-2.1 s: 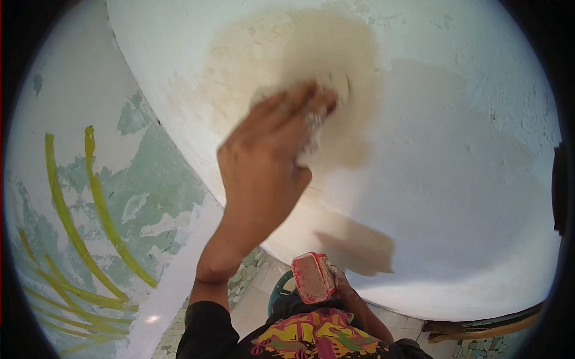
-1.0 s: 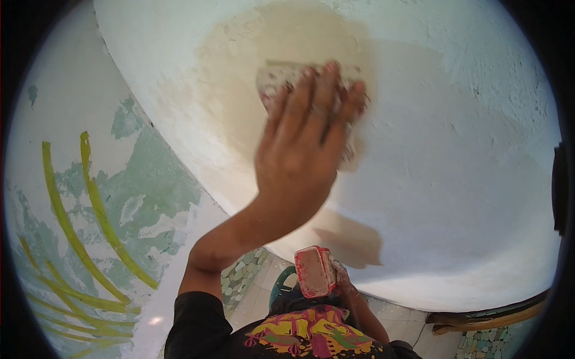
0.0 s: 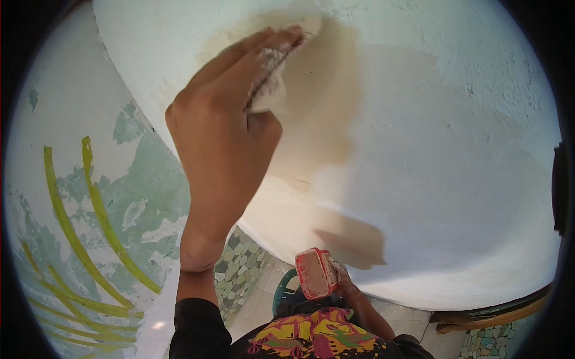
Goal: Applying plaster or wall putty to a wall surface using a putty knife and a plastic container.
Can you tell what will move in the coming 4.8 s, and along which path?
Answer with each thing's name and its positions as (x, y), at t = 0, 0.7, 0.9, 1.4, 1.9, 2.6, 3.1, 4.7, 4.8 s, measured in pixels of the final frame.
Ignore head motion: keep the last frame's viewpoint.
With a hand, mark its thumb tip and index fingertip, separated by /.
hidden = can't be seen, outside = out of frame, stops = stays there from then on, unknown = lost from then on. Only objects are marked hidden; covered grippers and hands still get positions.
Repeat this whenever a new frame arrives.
plaster-covered red putty scraper: (277, 65) (300, 58) (302, 72) (283, 47) (280, 70) (284, 170) (262, 171) (259, 134) (249, 123)
red plastic putty container: (316, 274) (320, 274) (322, 275) (318, 273) (319, 273) (325, 273) (317, 274) (298, 273) (297, 273)
left hand: (257, 99)/(304, 52) (280, 94)/(339, 36) (303, 108)/(352, 47) (251, 104)/(304, 41) (258, 101)/(296, 47) (273, 186)/(301, 154) (254, 189)/(281, 155) (274, 150)/(282, 121) (267, 138)/(273, 106)
right hand: (332, 260)/(320, 260) (336, 260)/(323, 260) (339, 260)/(324, 261) (336, 260)/(324, 260) (336, 261)/(325, 261) (344, 262)/(332, 259) (334, 262)/(321, 259) (316, 265)/(303, 258) (315, 265)/(302, 258)

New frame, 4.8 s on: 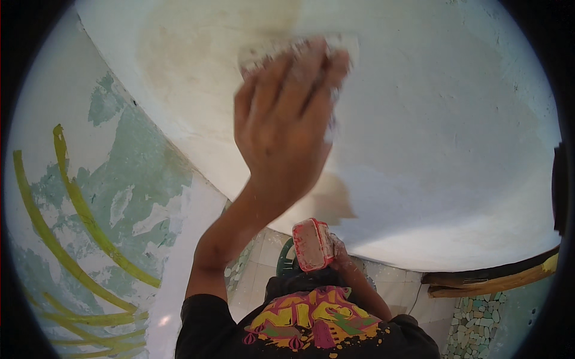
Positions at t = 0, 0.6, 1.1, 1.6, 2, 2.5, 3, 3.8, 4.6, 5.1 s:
plaster-covered red putty scraper: (301, 79) (326, 95) (311, 94) (323, 87) (329, 109) (292, 75) (304, 58) (299, 97) (299, 169) (306, 233)
red plastic putty container: (313, 244) (310, 243) (311, 245) (312, 247) (310, 250) (308, 241) (304, 240) (307, 238) (304, 236) (321, 226)
left hand: (321, 98)/(337, 62) (346, 110)/(362, 78) (304, 122)/(349, 78) (359, 90)/(377, 68) (333, 130)/(368, 101) (297, 99)/(325, 68) (272, 92)/(316, 45) (312, 124)/(328, 98) (291, 173)/(305, 162) (295, 230)/(302, 224)
right hand: (332, 234)/(315, 228) (328, 232)/(313, 227) (327, 234)/(315, 232) (328, 232)/(316, 230) (324, 229)/(311, 226) (323, 230)/(309, 228) (321, 229)/(308, 227) (323, 226)/(308, 223) (324, 225)/(305, 218) (342, 220)/(330, 215)

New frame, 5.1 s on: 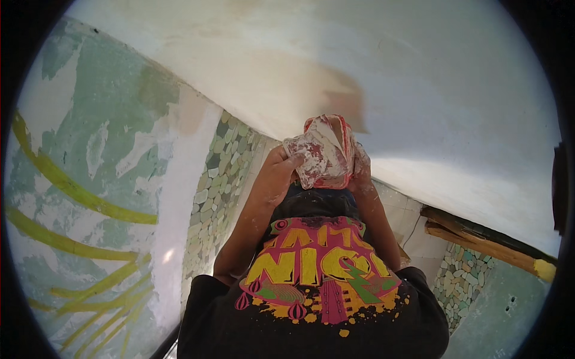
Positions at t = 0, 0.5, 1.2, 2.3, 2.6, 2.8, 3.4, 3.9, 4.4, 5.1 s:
plaster-covered red putty scraper: (316, 158) (183, 61) (259, 8) outside outside outside (269, 44) (302, 145) (297, 160) (295, 157)
red plastic putty container: (331, 148) (328, 155) (319, 156) (325, 150) (323, 146) (323, 147) (321, 144) (318, 139) (315, 150) (311, 152)
left hand: (303, 154)/(311, 146) (187, 63)/(164, 17) (278, 23)/outside outside unknown
right hand: (357, 144)/(342, 136) (355, 147)/(339, 139) (342, 147)/(328, 143) (347, 141)/(333, 135) (346, 138)/(331, 133) (347, 140)/(332, 134) (342, 132)/(326, 128) (340, 128)/(317, 121) (340, 133)/(321, 127) (298, 171)/(303, 148)

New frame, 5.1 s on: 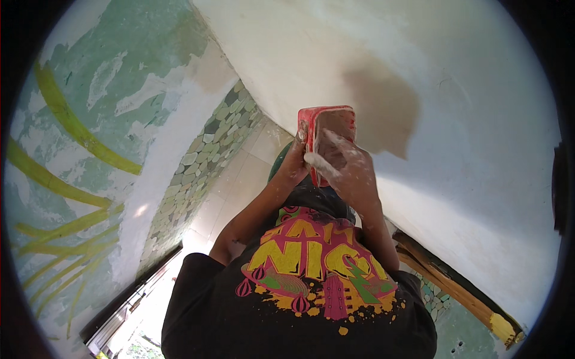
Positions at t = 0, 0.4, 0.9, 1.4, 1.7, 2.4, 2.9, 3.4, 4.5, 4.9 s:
plaster-covered red putty scraper: (310, 142) (335, 147) (340, 146) (326, 131) (325, 139) (406, 116) hidden hidden hidden (412, 54)
red plastic putty container: (327, 142) (319, 143) (317, 139) (314, 134) (316, 138) (315, 124) (342, 126) (344, 128) (331, 132) (326, 129)
left hand: (298, 131)/(320, 127) (289, 133)/(317, 124) (289, 127)/(318, 122) (281, 122)/(312, 112) (286, 125)/(315, 116) (283, 114)/(317, 97) (312, 108)/(348, 104) (316, 109)/(349, 106) (305, 117)/(334, 112) (298, 114)/(325, 111)
right hand: (318, 156)/(328, 135) (333, 146)/(334, 132) (348, 151)/(350, 139) (330, 139)/(327, 129) (321, 142)/(320, 131) (403, 127)/(408, 105) (475, 69)/(465, 19) unknown

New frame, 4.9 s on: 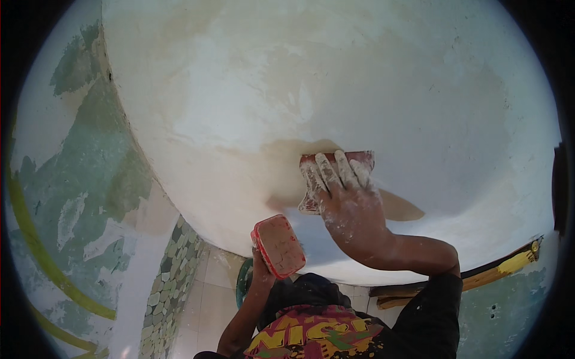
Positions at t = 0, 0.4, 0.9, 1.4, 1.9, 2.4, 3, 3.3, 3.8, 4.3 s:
plaster-covered red putty scraper: (334, 178) (360, 126) (346, 159) (363, 157) (332, 126) (313, 104) (308, 135) (330, 117) (323, 123) (329, 125)
red plastic putty container: (279, 246) (282, 244) (282, 245) (282, 246) (288, 245) (289, 248) (286, 252) stops
right hand: (331, 201)/(320, 183) (353, 164)/(351, 137) (332, 198)/(329, 174) (348, 197)/(342, 172) (331, 176)/(327, 139) (293, 153)/(290, 132) (307, 167)/(294, 137) (318, 164)/(308, 132) (312, 171)/(305, 150) (312, 172)/(309, 145)

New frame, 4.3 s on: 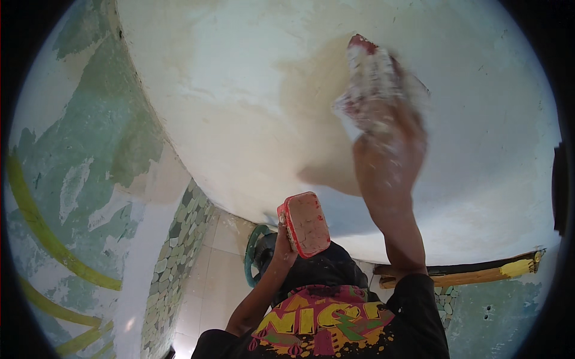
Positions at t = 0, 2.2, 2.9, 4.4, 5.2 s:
plaster-covered red putty scraper: (376, 88) (346, 156) (381, 54) (364, 10) (304, 75)
right hand: (352, 136)/(353, 106) (342, 187)/(336, 167) (394, 89)/(380, 64) (372, 51)/(354, 36) (310, 107)/(301, 97)

